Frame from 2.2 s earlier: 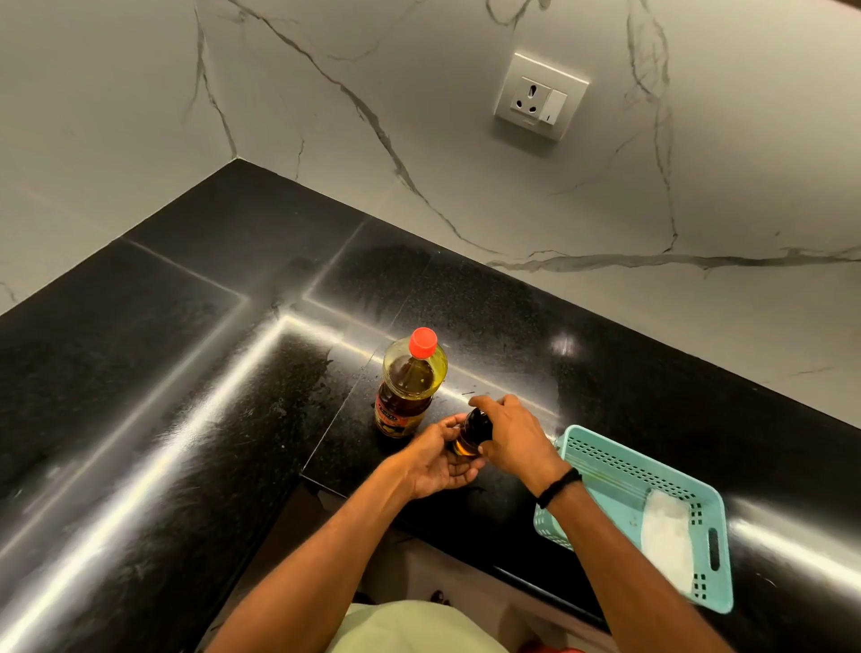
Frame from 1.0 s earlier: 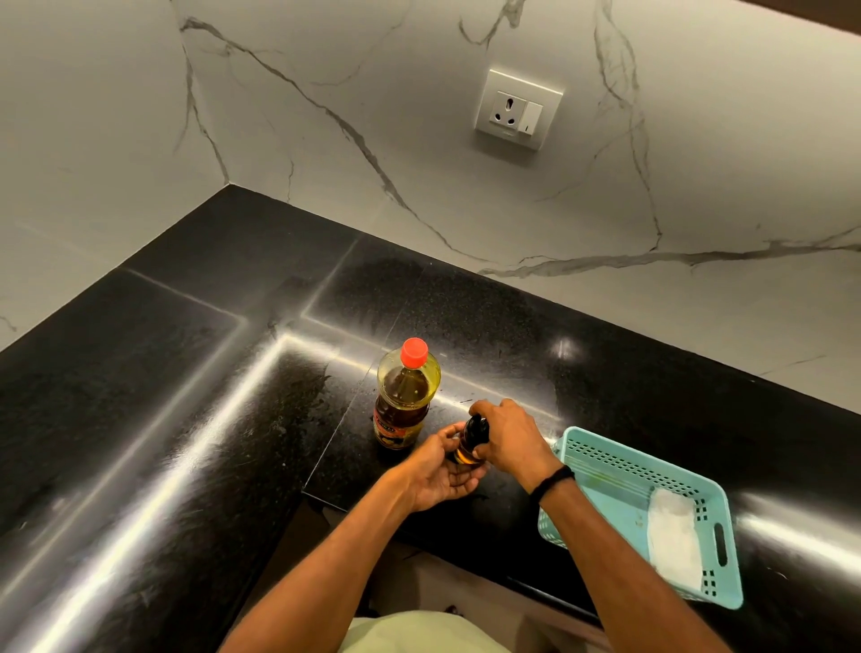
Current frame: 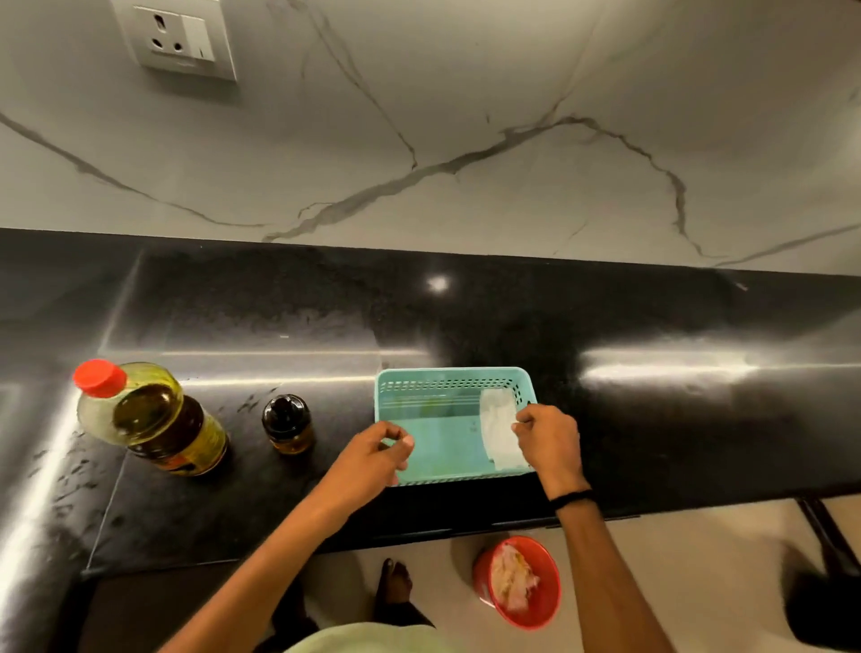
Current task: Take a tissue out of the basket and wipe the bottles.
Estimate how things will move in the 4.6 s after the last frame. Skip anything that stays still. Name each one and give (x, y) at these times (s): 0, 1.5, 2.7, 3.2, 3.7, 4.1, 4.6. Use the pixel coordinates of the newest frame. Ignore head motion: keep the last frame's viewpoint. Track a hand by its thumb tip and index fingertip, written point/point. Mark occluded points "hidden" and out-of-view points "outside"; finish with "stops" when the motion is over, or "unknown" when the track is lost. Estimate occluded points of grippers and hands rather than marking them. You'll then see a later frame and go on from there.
left hand: (409, 437)/(409, 446) (487, 446)/(489, 453) (501, 408)/(501, 428) (492, 429)/(498, 425) (492, 434)/(501, 426) (518, 428)/(511, 426) (506, 441)/(495, 432)
right hand: (518, 425)/(519, 420) (515, 441)/(507, 431) (520, 419)/(513, 422) (499, 447)/(513, 423) (519, 416)/(519, 429) (524, 417)/(517, 427) (533, 411)/(530, 422)

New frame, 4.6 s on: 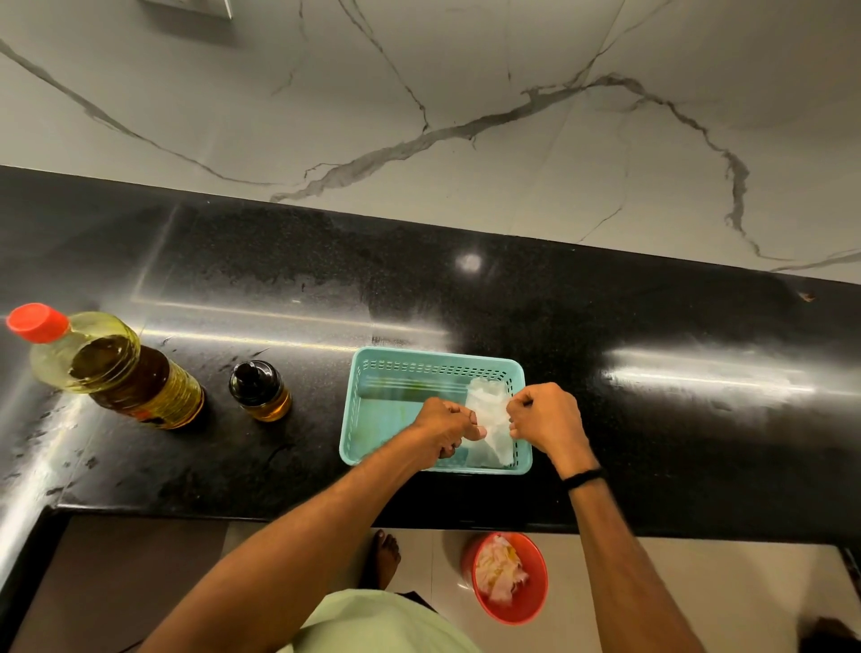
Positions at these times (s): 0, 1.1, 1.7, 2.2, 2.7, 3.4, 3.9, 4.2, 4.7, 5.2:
white tissue: (492, 420) (524, 377) (307, 444) (192, 496) (193, 477) (297, 372) (254, 350) (263, 415) (259, 349) (268, 342)
left hand: (485, 438)/(475, 426) (487, 396)/(497, 404) (300, 413)/(314, 402) (208, 450)/(234, 448) (167, 447)/(184, 460) (236, 364)/(243, 345) (237, 362)/(248, 360) (241, 361)/(247, 346) (237, 360)/(248, 352) (235, 354)/(248, 336)
right hand: (518, 409)/(512, 420) (573, 360)/(559, 351) (328, 436)/(351, 399) (244, 462)/(257, 438) (255, 439)/(233, 439) (299, 378)/(308, 370) (242, 406)/(243, 345) (228, 478)/(274, 390) (235, 417)/(257, 358) (211, 412)/(264, 366)

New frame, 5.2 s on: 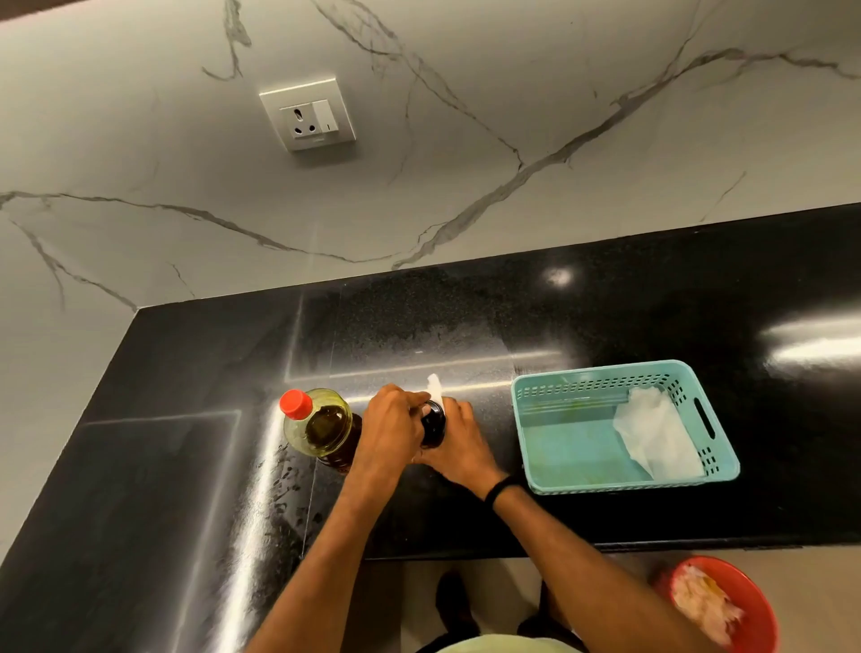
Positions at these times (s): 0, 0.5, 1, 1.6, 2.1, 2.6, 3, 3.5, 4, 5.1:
white tissue: (435, 389) (430, 385) (435, 396) (463, 404) (449, 394) (440, 448) (442, 453) (344, 422) (324, 428) (339, 437)
left hand: (419, 404)/(423, 386) (425, 401)/(431, 393) (431, 400)/(430, 393) (430, 399)/(428, 388) (429, 401)/(425, 389) (429, 401)/(425, 390) (412, 394)/(398, 355) (297, 408)/(290, 395) (291, 389)/(286, 373) (289, 389)/(288, 384)
right hand: (406, 458)/(434, 411) (443, 449)/(426, 384) (438, 442)/(426, 399) (428, 450)/(452, 398) (432, 455)/(436, 404) (433, 453)/(447, 435) (447, 443)/(435, 431) (340, 416)/(329, 395) (327, 429)/(332, 394) (353, 383)/(323, 395)

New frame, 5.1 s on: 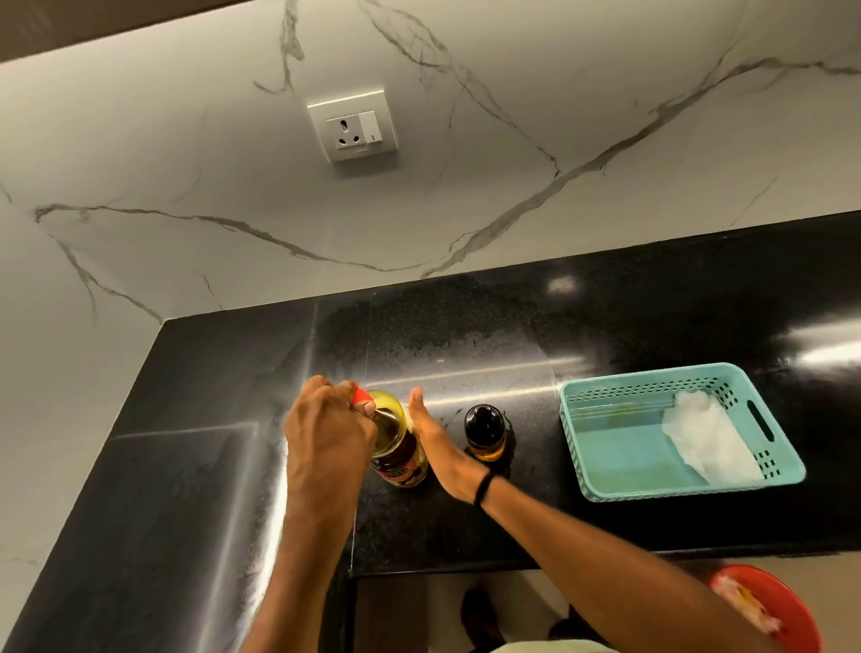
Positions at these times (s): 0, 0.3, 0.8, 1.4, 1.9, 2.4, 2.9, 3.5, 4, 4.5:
large oil bottle with red cap: (391, 440) (388, 438) (382, 426) (379, 428) (370, 434) (379, 438) (381, 438) (388, 444) (381, 443) (372, 442)
white tissue: (403, 445) (407, 448) (391, 396) (397, 430) (365, 376) (368, 381) (402, 399) (448, 492) (483, 500) (409, 423)
left hand: (357, 396)/(353, 391) (354, 398)/(348, 411) (357, 386)/(346, 402) (360, 392)/(352, 380) (350, 400)/(347, 417) (359, 390)/(347, 411) (365, 393)/(356, 418) (363, 388)/(357, 414) (360, 431)/(298, 396) (357, 448)/(340, 403)
right hand: (412, 390)/(377, 403) (418, 420)/(387, 412) (354, 451)/(385, 380) (380, 498)/(399, 401) (367, 466)/(364, 383) (375, 451)/(369, 374) (390, 485)/(386, 407) (457, 495)/(441, 485) (465, 487)/(477, 490) (386, 449)/(387, 388)

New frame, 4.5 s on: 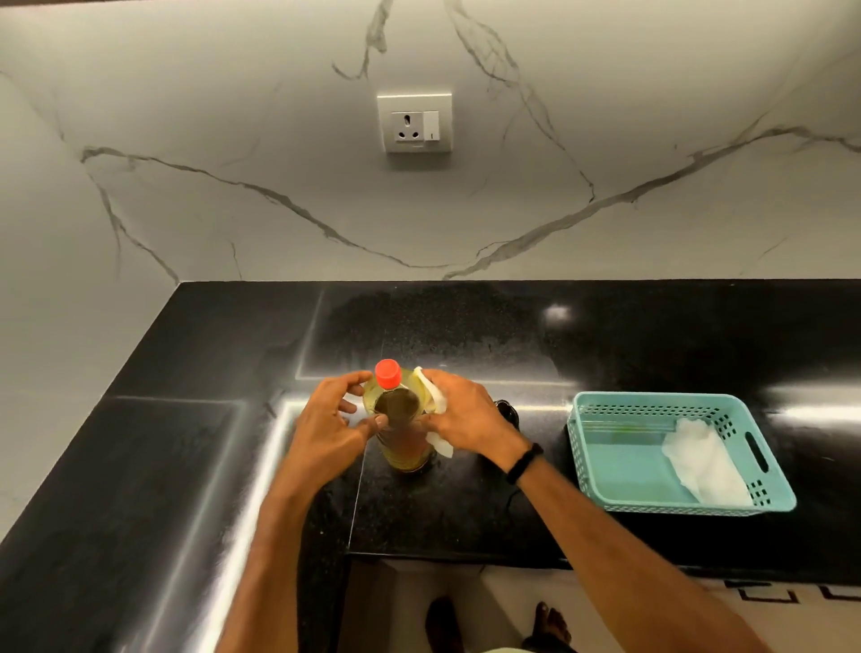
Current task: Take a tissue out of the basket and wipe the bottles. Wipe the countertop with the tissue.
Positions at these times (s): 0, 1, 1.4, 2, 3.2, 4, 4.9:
large oil bottle with red cap: (400, 417) (408, 339) (415, 314) stops
small oil bottle with black cap: (507, 416) (507, 416) (507, 416) (507, 416) (496, 421) (487, 342) (481, 342)
white tissue: (435, 405) (439, 321) (440, 295) (494, 318) (522, 464) (509, 369) (508, 415)
left hand: (386, 421)/(374, 375) (419, 307)/(409, 284) (425, 278)/(415, 257) (407, 307)/(377, 254) (479, 431)/(484, 404) (480, 352)/(475, 335) (492, 396)/(497, 405)
right hand: (411, 426)/(417, 370) (417, 349)/(424, 311) (420, 320)/(425, 285) (479, 324)/(486, 309) (507, 436)/(502, 402) (495, 354)/(491, 337) (512, 404)/(495, 399)

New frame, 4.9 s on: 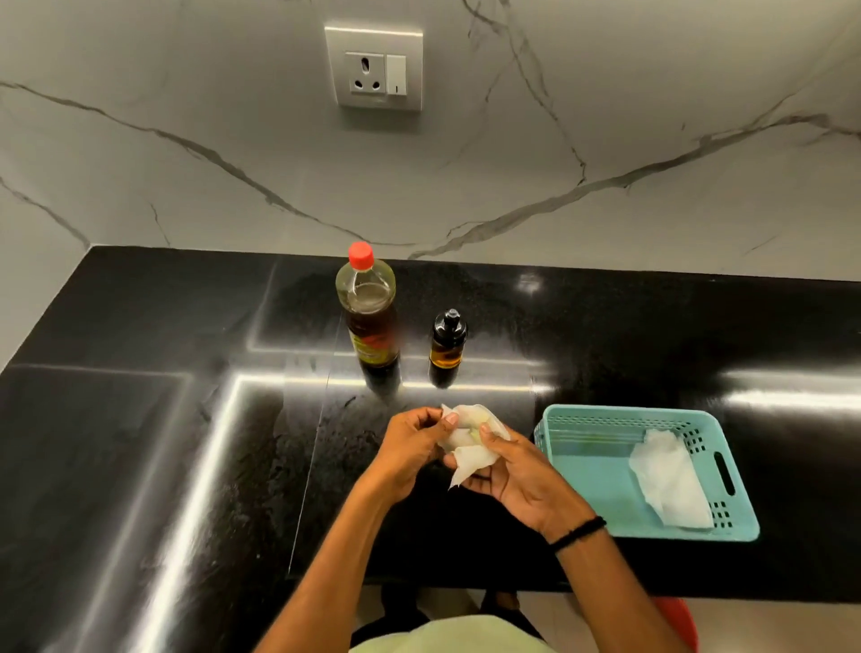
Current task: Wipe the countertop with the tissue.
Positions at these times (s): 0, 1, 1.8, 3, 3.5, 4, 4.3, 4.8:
white tissue: (472, 438) (460, 479) (471, 466) (399, 412) (424, 410) (487, 427) (442, 488) (439, 471)
left hand: (456, 415)/(461, 422) (434, 440)/(440, 425) (355, 486)/(335, 458) (252, 506)/(236, 488) (268, 498)/(253, 480) (288, 499)/(275, 479) (295, 502)/(284, 476) (313, 557)/(284, 493)
right hand: (477, 427)/(459, 418) (496, 474)/(499, 472) (418, 477)/(448, 430) (335, 424)/(367, 383) (363, 414)/(398, 378) (434, 427)/(463, 395) (396, 531)/(410, 481) (392, 515)/(399, 467)

